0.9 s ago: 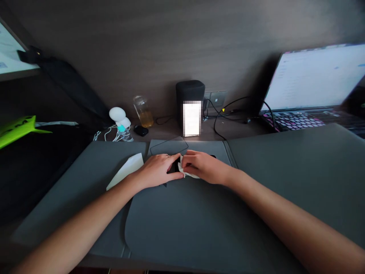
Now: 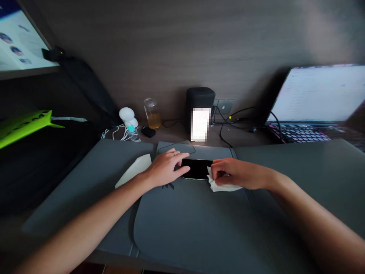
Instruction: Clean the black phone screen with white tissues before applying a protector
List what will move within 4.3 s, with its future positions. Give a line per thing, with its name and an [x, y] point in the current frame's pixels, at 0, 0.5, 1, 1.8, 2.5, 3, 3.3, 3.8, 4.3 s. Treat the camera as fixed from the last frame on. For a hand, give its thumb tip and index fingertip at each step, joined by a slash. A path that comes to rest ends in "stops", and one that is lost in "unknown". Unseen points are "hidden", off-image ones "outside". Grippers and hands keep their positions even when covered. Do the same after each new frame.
white tissue: [220, 183] [242, 167] [243, 162] stops
clear screen protector: [177, 148] [177, 148] [191, 148] [194, 159] [203, 168] stops
left hand: [188, 167]/[190, 156] [176, 156]/[176, 142] [188, 165]/[182, 136] [196, 198]/[184, 139] [187, 183]/[189, 155] [186, 180]/[189, 159] stops
right hand: [217, 181]/[220, 184] [231, 158]/[235, 158] [206, 176]/[200, 151] [204, 187]/[200, 147] [222, 184]/[212, 157] [218, 184]/[207, 159] stops

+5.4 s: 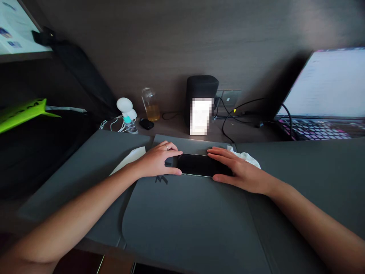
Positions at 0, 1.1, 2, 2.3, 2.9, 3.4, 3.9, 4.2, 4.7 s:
white tissue: [246, 158] [246, 158] [211, 166] [191, 167] [202, 161] [206, 164] [195, 160] [194, 160] [179, 165]
right hand: [215, 178]/[207, 154] [226, 168]/[219, 161] [219, 164]/[214, 170] [196, 165]/[191, 172] [208, 164]/[200, 168] [211, 167]/[210, 173] [201, 164]/[195, 168] [201, 163]/[195, 169] [191, 168]/[184, 170]

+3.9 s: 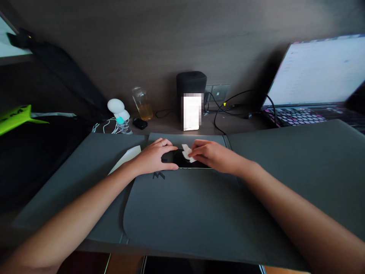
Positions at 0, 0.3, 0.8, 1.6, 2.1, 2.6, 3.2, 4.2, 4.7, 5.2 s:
white tissue: [188, 153] [188, 153] [174, 158] [182, 156] [190, 154] [194, 155] [192, 157] [191, 156] [191, 150] [182, 158]
right hand: [194, 156]/[190, 161] [194, 156]/[189, 161] [185, 161]/[179, 164] [191, 159]/[186, 163] [196, 157]/[192, 162] [200, 157]/[196, 162] [201, 160]/[197, 166] [202, 157]/[197, 162] [194, 155]/[189, 160] [187, 156]/[183, 161]

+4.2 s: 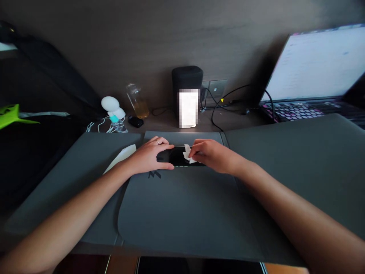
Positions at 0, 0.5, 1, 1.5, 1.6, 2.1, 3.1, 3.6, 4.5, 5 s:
white tissue: [189, 154] [189, 148] [179, 156] [177, 150] [186, 149] [172, 157] [191, 155] [180, 155] [197, 154] [187, 158]
right hand: [200, 154]/[195, 160] [191, 152]/[187, 158] [185, 154]/[181, 159] [184, 154]/[181, 159] [184, 152]/[182, 156] [183, 155]/[180, 160] [193, 156]/[192, 160] [190, 156]/[188, 160] [197, 158]/[197, 162] [194, 157]/[192, 161]

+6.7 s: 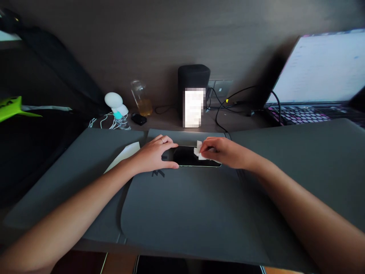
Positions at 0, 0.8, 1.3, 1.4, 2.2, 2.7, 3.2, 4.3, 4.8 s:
white tissue: [199, 151] [200, 155] [191, 157] [195, 150] [199, 150] [193, 154] [190, 154] [180, 157] [186, 145]
right hand: [200, 157]/[200, 160] [201, 160]/[200, 164] [199, 158]/[197, 163] [200, 156]/[198, 160] [200, 155]/[198, 160] [197, 154]/[195, 158] [199, 155]/[196, 159] [188, 155]/[187, 161] [187, 151]/[186, 157]

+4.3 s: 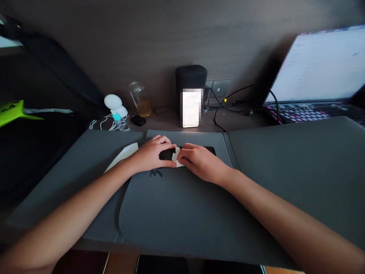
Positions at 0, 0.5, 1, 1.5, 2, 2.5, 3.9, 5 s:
white tissue: [177, 157] [182, 145] [176, 153] [178, 152] [188, 150] [191, 155] [194, 150] [193, 154]
right hand: [185, 155]/[184, 160] [183, 151]/[183, 157] [182, 152]/[181, 157] [183, 154]/[179, 158] [191, 154]/[190, 158] [199, 157]/[197, 160] stops

